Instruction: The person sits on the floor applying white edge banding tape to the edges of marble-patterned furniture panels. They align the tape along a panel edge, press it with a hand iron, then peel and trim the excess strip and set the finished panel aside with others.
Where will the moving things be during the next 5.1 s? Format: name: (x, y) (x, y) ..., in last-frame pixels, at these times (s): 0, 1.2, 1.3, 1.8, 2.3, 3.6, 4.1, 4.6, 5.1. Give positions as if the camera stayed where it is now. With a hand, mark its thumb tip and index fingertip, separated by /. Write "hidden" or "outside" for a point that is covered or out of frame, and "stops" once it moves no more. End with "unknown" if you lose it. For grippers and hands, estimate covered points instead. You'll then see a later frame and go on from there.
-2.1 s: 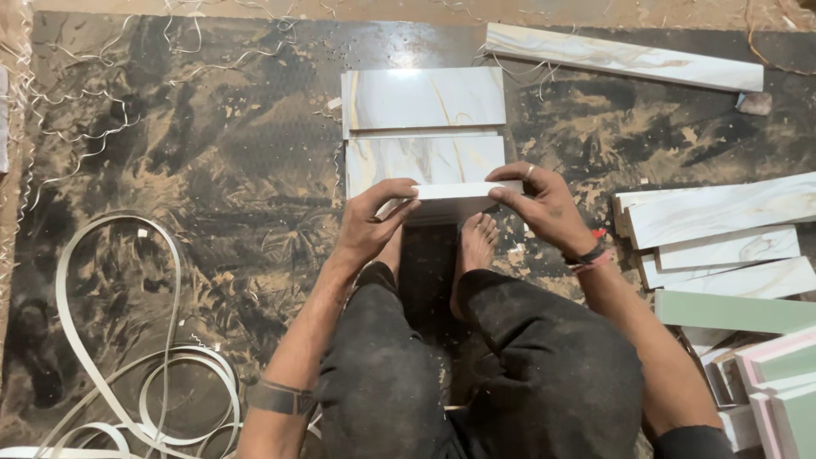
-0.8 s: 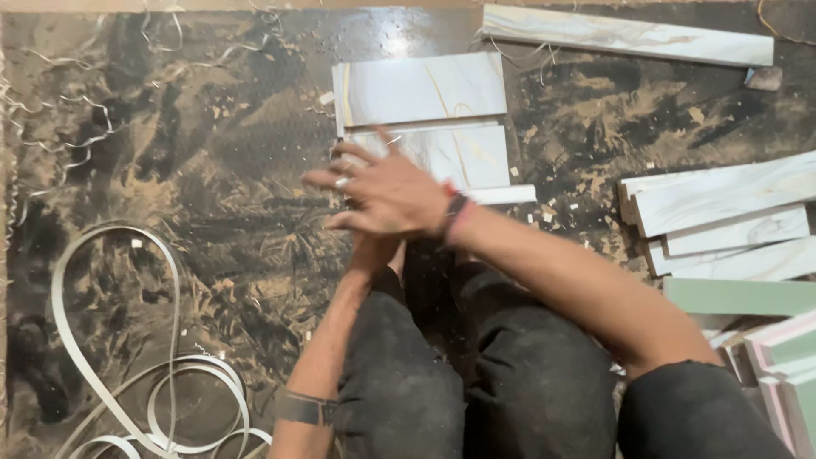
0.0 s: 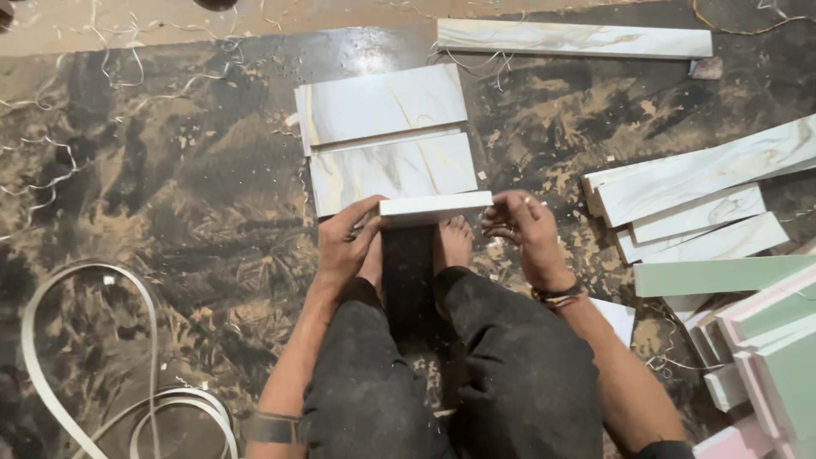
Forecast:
marble-patterned panel with diagonal veins: (436, 209) (427, 206) (427, 207) (437, 204) (437, 204) (436, 201) (400, 205) (415, 220) (409, 218)
long white edge banding tape: (127, 408) (127, 408) (127, 408) (127, 408) (127, 408) (127, 408) (116, 435) (157, 367) (177, 346)
left hand: (380, 220)/(377, 200) (386, 211)/(380, 190) (387, 212)/(381, 191) (387, 212)/(380, 192) (385, 213)/(381, 192) (389, 208)/(385, 186) (348, 229)/(348, 219) (344, 231)/(343, 221) (341, 238)/(335, 228)
right hand: (513, 198)/(497, 202) (499, 178)/(505, 200) (483, 191)/(484, 196) (497, 182)/(490, 181) (470, 220)/(467, 221) (471, 141)/(480, 140) (430, 192)/(429, 170) (485, 210)/(486, 195) (478, 207)/(476, 191)

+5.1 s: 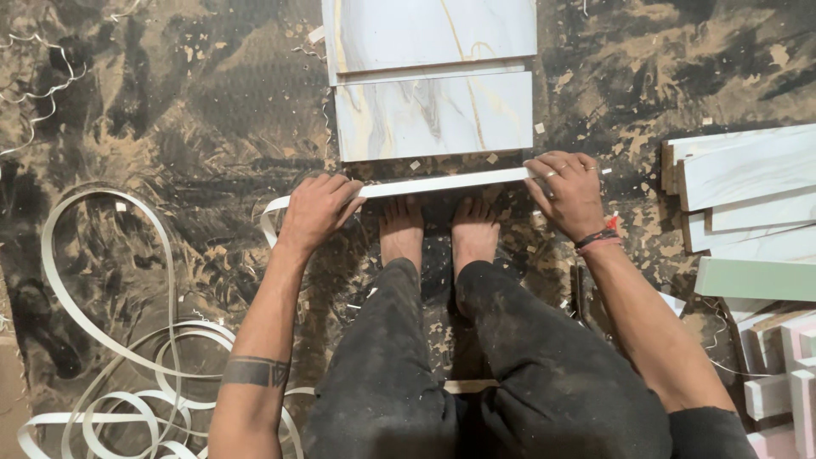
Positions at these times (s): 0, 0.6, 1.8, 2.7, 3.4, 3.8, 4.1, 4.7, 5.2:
marble-patterned panel with diagonal veins: (444, 185) (473, 173) (460, 177) (441, 180) (446, 179) (439, 181) (428, 181) (461, 181) (466, 181)
metal hand iron with black handle: (594, 300) (594, 300) (617, 188) (480, 162) (567, 159) (490, 164) (389, 176) (423, 178) (618, 152)
long white edge banding tape: (159, 363) (189, 360) (210, 361) (172, 364) (171, 367) (165, 372) (145, 376) (140, 376) (167, 375)
left hand: (363, 200)/(357, 188) (466, 187)/(472, 171) (479, 176)/(473, 170) (376, 196)/(377, 188) (370, 195)/(369, 189) (374, 195)/(369, 187) (352, 194)/(349, 184) (391, 200)/(386, 185) (394, 199)/(390, 189)
right hand: (528, 181)/(530, 161) (525, 170)/(528, 154) (659, 158)/(651, 177) (483, 132)/(494, 131) (577, 130)/(582, 121) (496, 140)/(509, 128) (388, 151)/(402, 144) (434, 153)/(446, 139) (643, 106)/(647, 110)

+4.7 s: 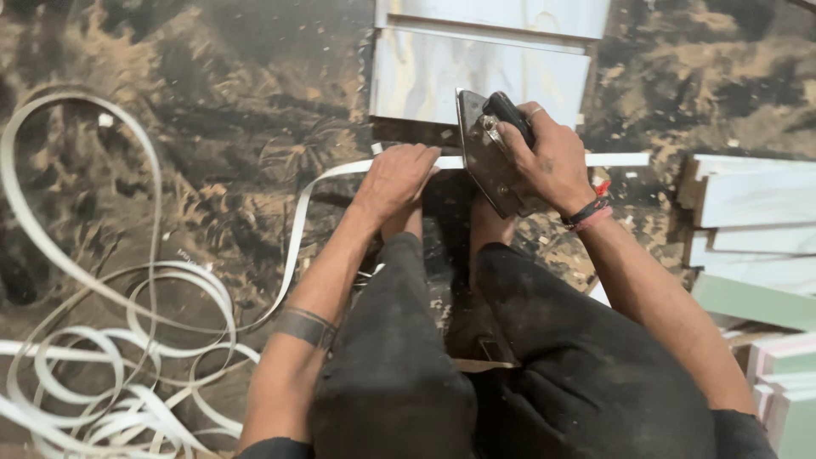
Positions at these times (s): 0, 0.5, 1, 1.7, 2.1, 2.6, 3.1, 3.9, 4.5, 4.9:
marble-patterned panel with diagonal veins: (516, 162) (519, 163) (522, 165) (518, 165) (522, 167) (525, 165) (535, 162) (541, 163) (537, 158) (530, 161)
metal hand iron with black handle: (493, 150) (690, 158) (537, 160) (460, 162) (456, 163) (481, 161) (703, 167) (624, 301) stops
long white edge banding tape: (153, 319) (180, 321) (167, 320) (149, 326) (144, 330) (149, 327) (187, 324) (182, 323) (178, 310) (170, 308)
left hand: (437, 169)/(434, 153) (440, 169)/(437, 157) (440, 169)/(439, 155) (430, 156)/(423, 157) (430, 163)/(431, 146) (427, 170)/(432, 150) (430, 169)/(436, 150) (430, 171)/(437, 154) (423, 176)/(425, 161) (525, 173)/(529, 118)
right hand: (502, 126)/(514, 114) (716, 116)/(714, 122) (542, 145)/(551, 132) (469, 143)/(484, 130) (465, 143)/(483, 130) (492, 146)/(511, 129) (726, 129)/(728, 144) (675, 162)/(675, 156) (397, 131)/(421, 68) (548, 127)/(560, 104)

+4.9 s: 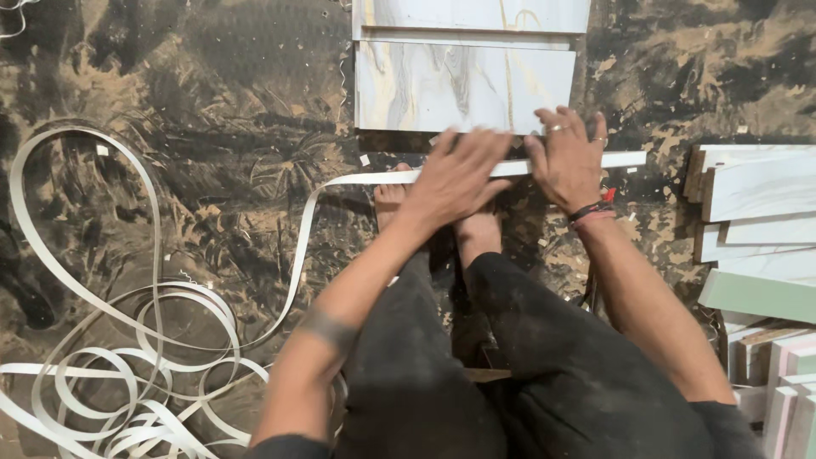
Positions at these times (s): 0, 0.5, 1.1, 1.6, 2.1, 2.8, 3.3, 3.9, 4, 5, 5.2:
marble-patterned panel with diagonal veins: (513, 168) (518, 169) (529, 166) (522, 169) (524, 172) (532, 180) (513, 188) (537, 195) (538, 193) (498, 198) (475, 203)
metal hand iron with black handle: (594, 291) (594, 291) (594, 291) (594, 291) (594, 291) (594, 291) (594, 291) (628, 318) (629, 316) (629, 262) (569, 263)
long white edge banding tape: (158, 338) (173, 333) (193, 314) (178, 329) (161, 349) (123, 407) (145, 412) (144, 417) (138, 419) (101, 411) (101, 405)
left hand: (507, 181)/(505, 126) (455, 188)/(452, 143) (466, 179)/(448, 161) (460, 184)/(445, 161) (457, 190)/(461, 140) (502, 208)/(494, 172) (470, 217)/(471, 186) (482, 199)/(480, 172) (482, 199)/(478, 173) (478, 198)/(474, 173) (471, 202)/(467, 173)
right hand: (531, 131)/(542, 107) (502, 138)/(519, 154) (587, 98)/(593, 118) (587, 134)/(570, 113) (449, 172)/(455, 119) (524, 189)/(534, 167) (528, 187)/(546, 154) (630, 300)/(641, 298) (629, 290)/(641, 286) (627, 110)/(670, 102) (565, 119)/(611, 106)

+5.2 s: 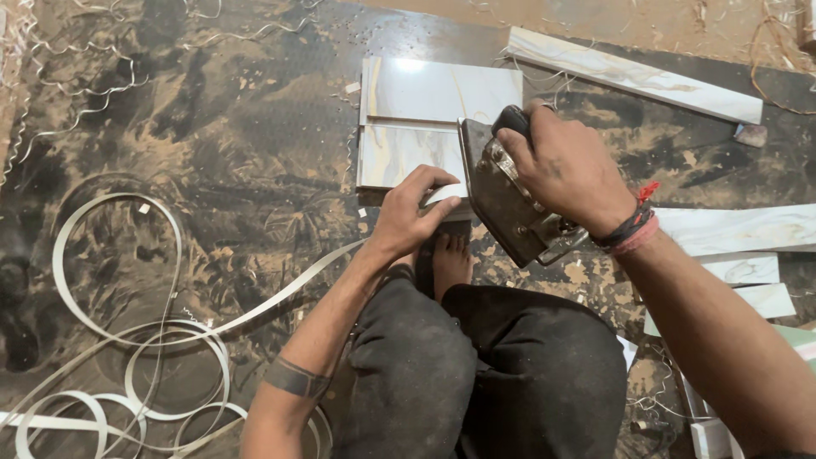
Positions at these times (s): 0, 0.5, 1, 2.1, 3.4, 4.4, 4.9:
marble-patterned panel with diagonal veins: (456, 201) (450, 207) (451, 208) (469, 207) (503, 193) (497, 206) (486, 217)
metal hand iron with black handle: (513, 189) (501, 187) (504, 185) (526, 183) (589, 335) stops
left hand: (454, 200)/(450, 182) (451, 187)/(446, 193) (451, 184)/(443, 192) (449, 203)/(454, 186) (461, 202)/(456, 184) (461, 194)/(461, 177) (466, 224)/(466, 211)
right hand: (505, 135)/(531, 134) (493, 133)/(523, 127) (496, 130)/(527, 128) (526, 133)/(556, 120) (587, 186)/(579, 172) (537, 182)/(534, 173) (447, 168)/(462, 164)

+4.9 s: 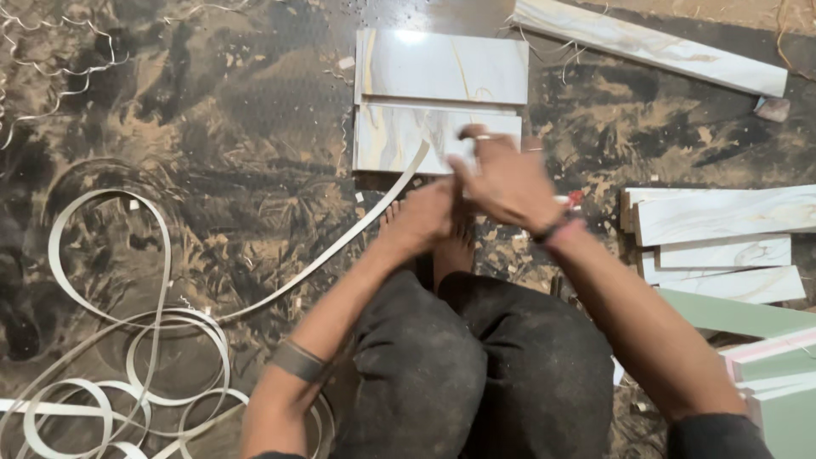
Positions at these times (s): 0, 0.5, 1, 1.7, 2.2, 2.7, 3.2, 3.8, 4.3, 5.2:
marble-patterned panel with diagonal veins: (485, 204) (510, 204) (490, 198) (497, 184) (534, 262) (565, 193) (554, 153) stops
marble-patterned panel with grey and gold veins: (437, 139) (437, 139) (437, 139) (437, 139) (437, 139) (437, 139) (437, 139) (413, 175) (413, 173) (431, 211)
long white edge banding tape: (158, 325) (158, 325) (158, 325) (158, 325) (158, 325) (178, 307) (165, 312) (162, 330) (153, 340) (173, 336)
left hand: (463, 212)/(463, 197) (463, 205)/(469, 189) (465, 202)/(468, 187) (468, 200)/(471, 172) (444, 240)/(456, 223) (419, 200)/(404, 175) (425, 187)/(417, 179) (443, 269)/(444, 255) (396, 249)/(376, 214) (417, 214)/(413, 195)
right hand: (442, 155)/(459, 149) (513, 148)/(519, 142) (479, 154)/(487, 143) (483, 241)/(468, 259) (586, 308)/(575, 298) (570, 234)/(565, 227) (504, 187)/(522, 170) (464, 235)/(469, 184) (484, 212)/(461, 177) (475, 213)/(475, 193)

